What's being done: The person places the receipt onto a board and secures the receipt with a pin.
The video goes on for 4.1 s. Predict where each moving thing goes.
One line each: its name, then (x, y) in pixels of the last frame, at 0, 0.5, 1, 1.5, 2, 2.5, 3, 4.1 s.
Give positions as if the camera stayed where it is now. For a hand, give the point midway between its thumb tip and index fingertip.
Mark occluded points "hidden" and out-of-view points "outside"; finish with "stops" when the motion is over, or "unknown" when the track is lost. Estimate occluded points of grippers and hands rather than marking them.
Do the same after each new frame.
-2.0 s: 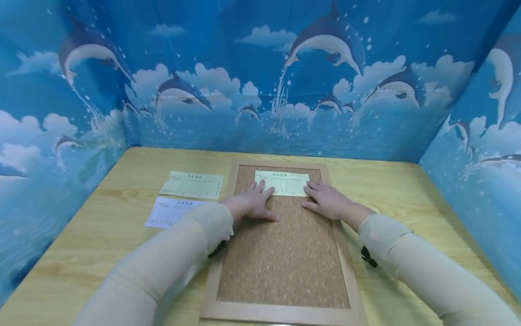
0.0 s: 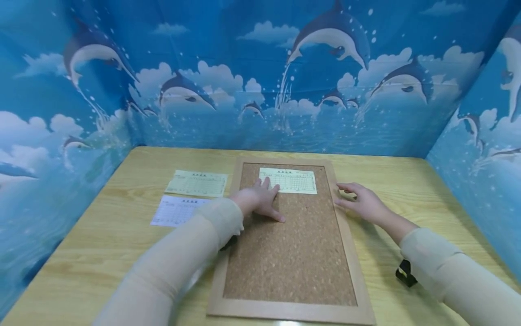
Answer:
right hand: (336, 192) (343, 192) (356, 187) (361, 187) (370, 191) (377, 194) (382, 192) (380, 197)

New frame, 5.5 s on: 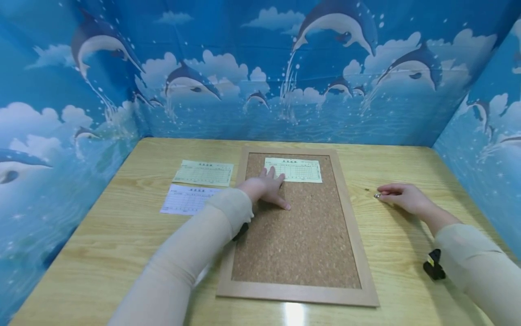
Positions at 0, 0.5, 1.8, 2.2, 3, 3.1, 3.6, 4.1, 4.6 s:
small metal thumbtack: (380, 194) (379, 194) (380, 194) (384, 197) (376, 186) (376, 186) (369, 185) (359, 183) (349, 178)
right hand: (378, 192) (376, 192) (379, 192) (382, 191) (375, 186) (374, 186) (367, 183) (358, 180) (349, 176)

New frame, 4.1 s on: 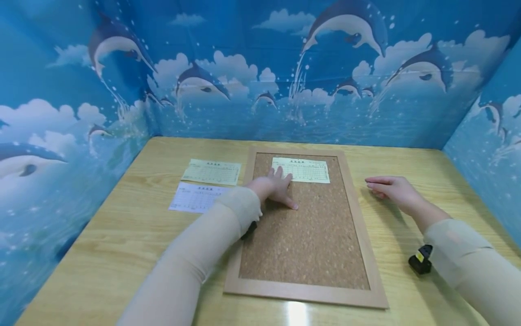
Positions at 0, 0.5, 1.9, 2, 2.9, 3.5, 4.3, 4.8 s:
small metal thumbtack: (367, 184) (357, 178) (327, 160) (325, 159) (313, 157) (306, 157) (299, 160) (297, 161)
right hand: (367, 181) (357, 176) (328, 157) (325, 157) (313, 155) (307, 155) (301, 155) (297, 158)

